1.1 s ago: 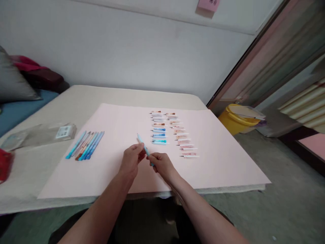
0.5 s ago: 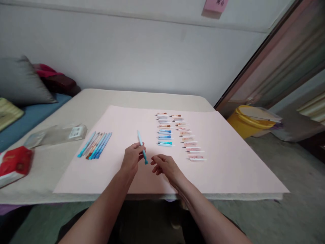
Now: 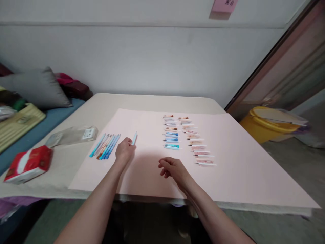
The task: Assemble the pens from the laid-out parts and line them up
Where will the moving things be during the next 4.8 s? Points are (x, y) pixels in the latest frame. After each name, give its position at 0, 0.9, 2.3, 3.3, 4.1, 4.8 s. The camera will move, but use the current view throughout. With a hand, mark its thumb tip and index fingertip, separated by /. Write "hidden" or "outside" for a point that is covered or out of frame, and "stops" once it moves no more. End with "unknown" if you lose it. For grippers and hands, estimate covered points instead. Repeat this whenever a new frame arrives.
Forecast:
light blue pen with teal end: (134, 142) (117, 141) (116, 146) stops
pale aqua pen front barrel: (172, 148) (172, 148) (168, 155) (157, 156) (146, 148) (146, 147)
thin white ink refill: (171, 147) (171, 147) (171, 147) (172, 149) (159, 154) (160, 154)
left hand: (135, 146)/(133, 142) (117, 143)/(117, 143) (165, 163)/(163, 161) (158, 155)/(157, 155) (144, 147)/(144, 146) (149, 146)/(148, 148)
right hand: (161, 161)/(159, 164) (163, 161)/(161, 163) (177, 156)/(178, 156) (181, 153)/(179, 152) (169, 159)/(168, 160) (169, 159)/(168, 160)

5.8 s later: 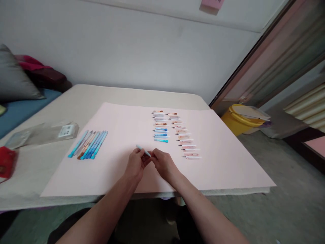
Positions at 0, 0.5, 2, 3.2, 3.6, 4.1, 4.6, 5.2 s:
pale aqua pen front barrel: (143, 150) (142, 151) (130, 145) (135, 145) (136, 143) (132, 141) stops
thin white ink refill: (151, 157) (151, 155) (141, 146) hidden hidden hidden hidden hidden
teal pen rear barrel: (162, 141) (162, 141) (153, 148) (149, 152) (149, 151) (146, 150) stops
left hand: (145, 149)/(145, 150) (145, 150)/(145, 150) (131, 144)/(131, 143) (139, 144)/(137, 146) (140, 144)/(139, 145) (139, 139)/(138, 142) (137, 142)/(136, 139) (137, 142)/(135, 140)
right hand: (153, 157)/(153, 160) (152, 155)/(154, 158) (159, 151)/(158, 152) (157, 155)/(155, 157) (156, 155)/(154, 156) (153, 156)/(151, 156) stops

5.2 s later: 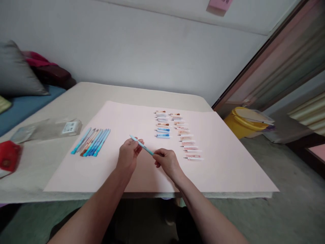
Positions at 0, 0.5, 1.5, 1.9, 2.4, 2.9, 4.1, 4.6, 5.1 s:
pale aqua pen front barrel: (136, 140) (136, 140) (138, 140) (140, 140) (136, 138) (138, 135) (108, 138) stops
teal pen rear barrel: (148, 151) (148, 151) (148, 151) (150, 157) (145, 154) (143, 151) (103, 153) (100, 152) (98, 152)
left hand: (139, 141)/(138, 139) (141, 139)/(138, 138) (144, 141)/(140, 138) (144, 141)/(141, 136) (139, 138)/(137, 136) (144, 143)/(143, 140) (136, 153)/(135, 149) unknown
right hand: (154, 156)/(153, 157) (154, 156)/(153, 157) (150, 156)/(151, 162) (150, 157)/(149, 162) (150, 157)/(148, 156) (149, 158)/(150, 155) (150, 159)/(149, 158) stops

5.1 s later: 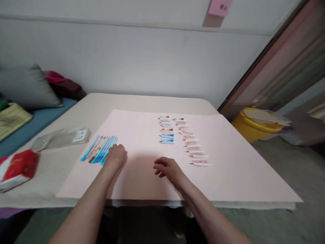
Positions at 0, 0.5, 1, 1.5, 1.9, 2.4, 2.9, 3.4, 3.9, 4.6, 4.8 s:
pale blue pen front barrel: (167, 143) (167, 143) (167, 148) (156, 148) (152, 146) (142, 141) (141, 140) (154, 144) (154, 146) (150, 146) (148, 146)
thin white ink refill: (166, 142) (166, 142) (166, 142) (166, 142) (166, 146) (155, 146) (156, 149) (161, 153) (162, 155) (158, 152) (156, 151)
left hand: (126, 152)/(125, 151) (155, 151)/(154, 152) (159, 156)/(158, 154) (153, 148)/(154, 148) (149, 145)/(149, 146) (139, 141)/(139, 140) (140, 140)/(141, 140) (153, 144)/(153, 145) (154, 146)/(154, 148) (149, 146)/(148, 147) (147, 146)/(146, 146)
right hand: (157, 165)/(155, 164) (173, 149)/(170, 142) (171, 151)/(170, 151) (175, 146)/(172, 143) (176, 150)/(172, 150) (166, 151)/(165, 154) (166, 153)/(165, 156) (163, 153)/(163, 157) (164, 154)/(164, 156) (171, 147)/(170, 139) (171, 146)/(170, 138)

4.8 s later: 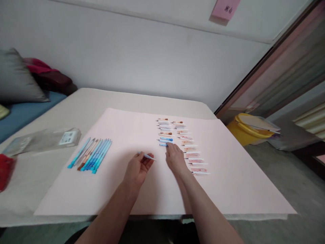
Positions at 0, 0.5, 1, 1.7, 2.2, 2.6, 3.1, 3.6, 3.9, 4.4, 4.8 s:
pale blue pen front barrel: (146, 156) (139, 153) (136, 152) (140, 151) stops
thin white ink refill: (154, 159) (148, 156) (146, 155) hidden hidden hidden hidden hidden hidden hidden hidden
blue pen rear barrel: (165, 145) (160, 151) (155, 158) (154, 160) (155, 159) (154, 159) (151, 161) stops
left hand: (144, 153)/(143, 154) (138, 151)/(137, 151) (136, 149)/(136, 150) (141, 148)/(141, 149) (143, 146)/(144, 149) (144, 146)/(144, 149) (144, 147)/(143, 148) (143, 147)/(143, 146) (145, 148)/(142, 146) stops
right hand: (169, 152)/(168, 143) (165, 153)/(162, 153) (162, 162)/(159, 160) (161, 163)/(157, 164) (161, 162)/(157, 163) (160, 163)/(157, 164) (157, 166)/(155, 170) stops

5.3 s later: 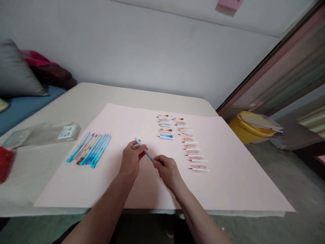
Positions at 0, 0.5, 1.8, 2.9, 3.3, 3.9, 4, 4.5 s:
pale blue pen front barrel: (140, 144) (140, 144) (136, 142) (131, 138) (112, 141) (110, 143) stops
blue pen rear barrel: (150, 157) (150, 157) (148, 155) (129, 158) (119, 159) (104, 161) stops
left hand: (146, 145)/(142, 141) (145, 145)/(142, 143) (142, 143)/(141, 144) (132, 143)/(130, 141) (108, 146)/(109, 146) (119, 144)/(118, 146) (127, 146)/(125, 147) (151, 153)/(151, 153)
right hand: (155, 162)/(153, 165) (155, 162)/(153, 166) (154, 163)/(153, 161) (155, 164)/(154, 164) (156, 163)/(156, 165) (160, 162)/(158, 164) (160, 161)/(158, 163) (168, 148)/(167, 140)

